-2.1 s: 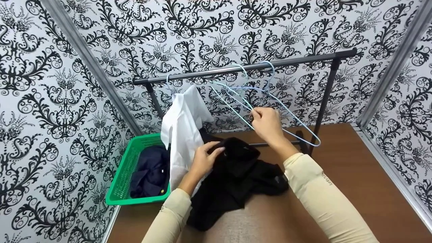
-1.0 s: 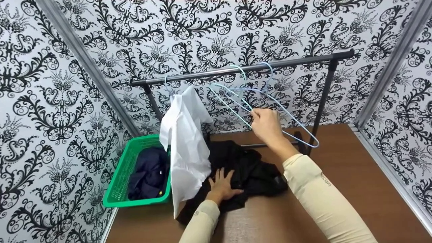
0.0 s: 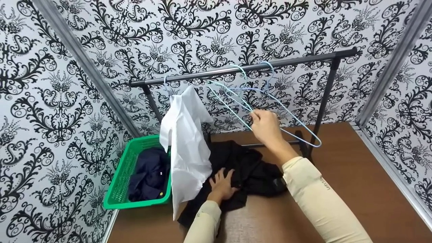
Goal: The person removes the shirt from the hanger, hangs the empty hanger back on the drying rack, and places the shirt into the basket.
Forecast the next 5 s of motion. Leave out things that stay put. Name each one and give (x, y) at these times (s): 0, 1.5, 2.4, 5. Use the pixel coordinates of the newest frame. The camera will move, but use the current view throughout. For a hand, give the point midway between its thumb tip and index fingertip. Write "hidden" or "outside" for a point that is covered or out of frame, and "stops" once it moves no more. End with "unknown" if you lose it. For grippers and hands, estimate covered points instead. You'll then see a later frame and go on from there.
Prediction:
black shirt: (235, 175) (236, 173) (235, 177) (129, 173)
mint green hanger: (236, 103) (240, 106) (254, 113) (254, 113)
left hand: (237, 181) (235, 180) (231, 179) (93, 164)
right hand: (255, 120) (260, 117) (246, 139) (257, 151)

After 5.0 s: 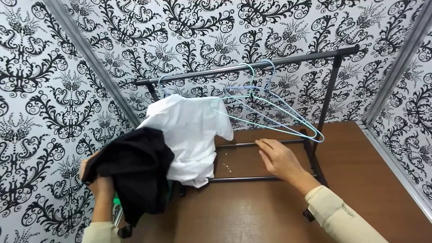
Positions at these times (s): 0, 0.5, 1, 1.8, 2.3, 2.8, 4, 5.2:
black shirt: (135, 169) (108, 163) (132, 173) (133, 175) (134, 175) (142, 178) (143, 177) (139, 176)
left hand: (101, 159) (68, 163) (122, 165) (153, 175) (160, 171) (162, 175) (158, 177) (156, 175)

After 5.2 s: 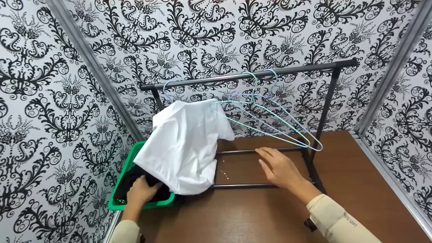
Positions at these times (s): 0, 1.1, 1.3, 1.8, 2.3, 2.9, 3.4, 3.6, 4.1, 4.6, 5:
white collared shirt: (184, 145) (184, 145) (184, 145) (184, 145) (184, 145) (186, 143) (189, 142) (190, 141) (193, 149) (200, 152) (202, 151)
light blue hanger: (171, 100) (171, 100) (171, 100) (171, 100) (171, 100) (172, 99) (173, 100) (174, 100) (175, 99) (181, 100) (183, 98)
left hand: (153, 181) (160, 191) (160, 192) (158, 194) (158, 195) (162, 193) (161, 194) (161, 194) (162, 193) (166, 191) (166, 190)
right hand: (259, 157) (249, 156) (241, 154) (211, 149) (169, 138) (161, 133) (163, 136) (166, 139) (189, 131) (208, 131) (210, 128)

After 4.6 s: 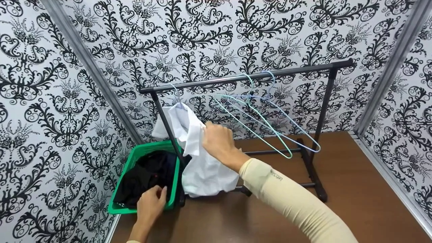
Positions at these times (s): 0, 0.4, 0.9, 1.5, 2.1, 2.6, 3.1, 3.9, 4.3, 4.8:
white collared shirt: (200, 154) (202, 153) (205, 149) (220, 154) (226, 160) (228, 163) (229, 166) (230, 172) stops
light blue hanger: (180, 103) (182, 101) (188, 96) (212, 107) (218, 119) (222, 124) (222, 129) (220, 142) stops
left hand: (165, 194) (166, 193) (167, 194) (170, 193) (176, 187) (182, 182) (190, 171) (217, 146) (217, 145) (223, 145)
right hand: (207, 133) (209, 130) (219, 126) (243, 137) (250, 144) (253, 148) (254, 151) (250, 153) (240, 152) (239, 154)

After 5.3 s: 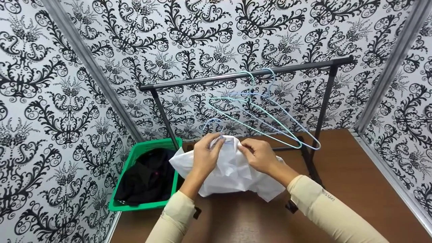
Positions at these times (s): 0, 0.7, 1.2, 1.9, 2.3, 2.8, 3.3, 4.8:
light blue hanger: (221, 138) (222, 138) (224, 139) (220, 138) (219, 138) (217, 137) (213, 138) (211, 138)
left hand: (225, 138) (226, 137) (229, 139) (224, 138) (222, 138) (218, 135) (214, 135) (213, 133)
right hand: (240, 150) (240, 149) (243, 150) (245, 150) (246, 150) (250, 149) (252, 150) (247, 153)

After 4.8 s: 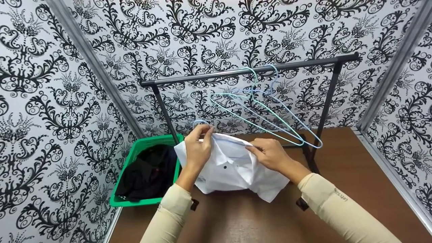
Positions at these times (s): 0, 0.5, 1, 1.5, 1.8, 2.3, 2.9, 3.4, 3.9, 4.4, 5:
white collared shirt: (232, 167) (232, 167) (230, 166) (229, 167) (230, 167) (229, 166) (229, 166) (228, 166) (228, 165) (225, 165) (224, 164)
light blue hanger: (213, 135) (210, 134) (205, 135) (205, 136) (206, 137) (207, 137) (206, 138) (204, 138) (203, 139) (200, 139) (198, 138)
left hand: (214, 130) (208, 128) (203, 127) (203, 129) (203, 132) (205, 133) (204, 134) (201, 135) (198, 135) (195, 135) (189, 132)
right hand: (248, 151) (247, 150) (248, 151) (255, 146) (258, 143) (261, 140) (262, 144) (263, 145) (266, 143) (263, 143) (261, 142)

